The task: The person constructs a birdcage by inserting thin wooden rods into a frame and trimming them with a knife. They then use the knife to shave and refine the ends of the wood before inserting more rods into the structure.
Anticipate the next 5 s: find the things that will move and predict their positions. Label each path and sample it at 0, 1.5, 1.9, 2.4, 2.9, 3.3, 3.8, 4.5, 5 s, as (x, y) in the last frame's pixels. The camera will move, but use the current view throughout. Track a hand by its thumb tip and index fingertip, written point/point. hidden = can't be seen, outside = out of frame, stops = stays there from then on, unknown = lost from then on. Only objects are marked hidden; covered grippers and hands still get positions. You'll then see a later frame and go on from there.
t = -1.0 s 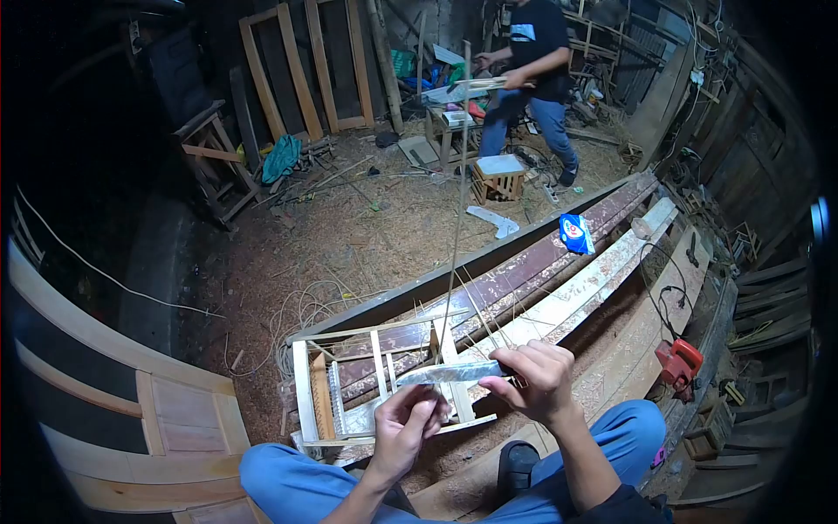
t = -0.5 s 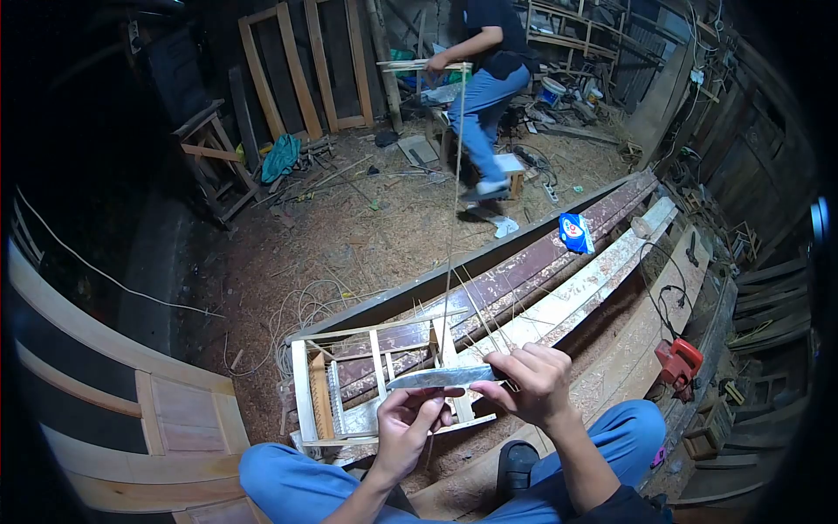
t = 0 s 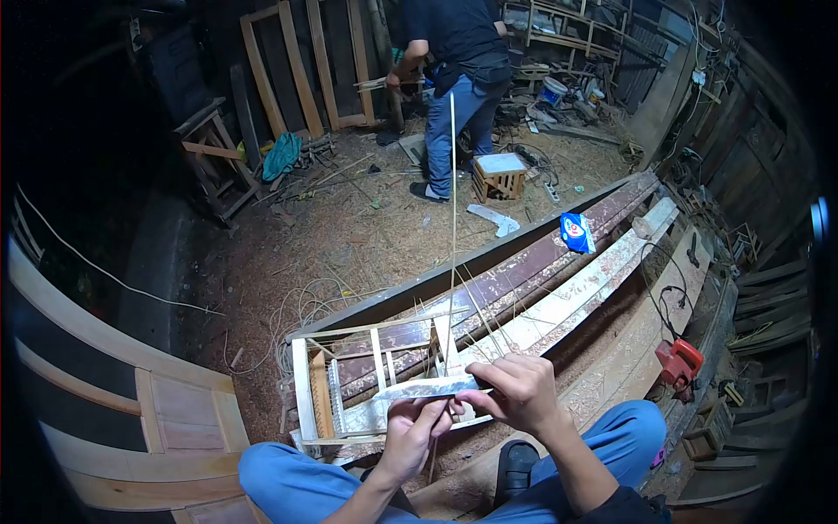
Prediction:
steel-bladed knife: (448, 385) (440, 389) (444, 390) (448, 393) (453, 383) (452, 377) (443, 387) (496, 332) (450, 375)
long thin wooden rod: (453, 262) (470, 253) (485, 255) (498, 255) (455, 255) (429, 265) (495, 272) (499, 282) (461, 279)
left hand: (442, 397)/(454, 388) (431, 395)/(436, 379) (439, 395)/(443, 379) (441, 399)/(445, 381) (426, 390)/(428, 365) (419, 386)/(424, 370) (438, 394)/(442, 373) (452, 379)/(461, 367) (444, 378)/(451, 367)
right hand: (464, 391)/(477, 369) (455, 397)/(469, 373) (458, 397)/(471, 373) (462, 399)/(479, 373) (469, 383)/(486, 362) (462, 385)/(478, 364) (459, 394)/(471, 371) (507, 344)/(519, 331) (469, 383)/(480, 362)

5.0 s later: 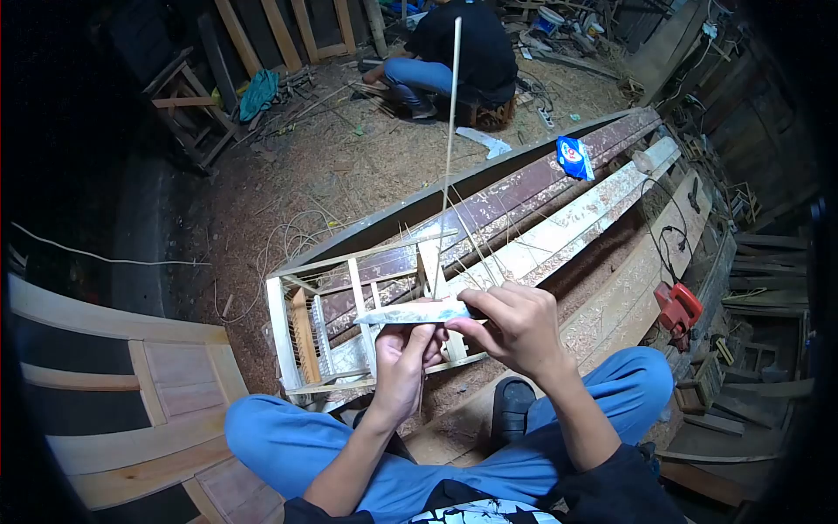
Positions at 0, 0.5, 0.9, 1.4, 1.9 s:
steel-bladed knife: (435, 312) (404, 331) (410, 343) (396, 313) (537, 282)
long thin wooden rod: (445, 196) (412, 199) (418, 235) (366, 271) (445, 313)
left hand: (428, 316)/(437, 301) (410, 332)/(409, 308) (405, 358)/(416, 355) (359, 382)/(367, 361) (380, 401)/(393, 387)
right hand: (458, 321)/(470, 296) (432, 331)/(431, 306) (437, 342)/(435, 318) (418, 317)/(425, 295) (550, 304)/(561, 293)

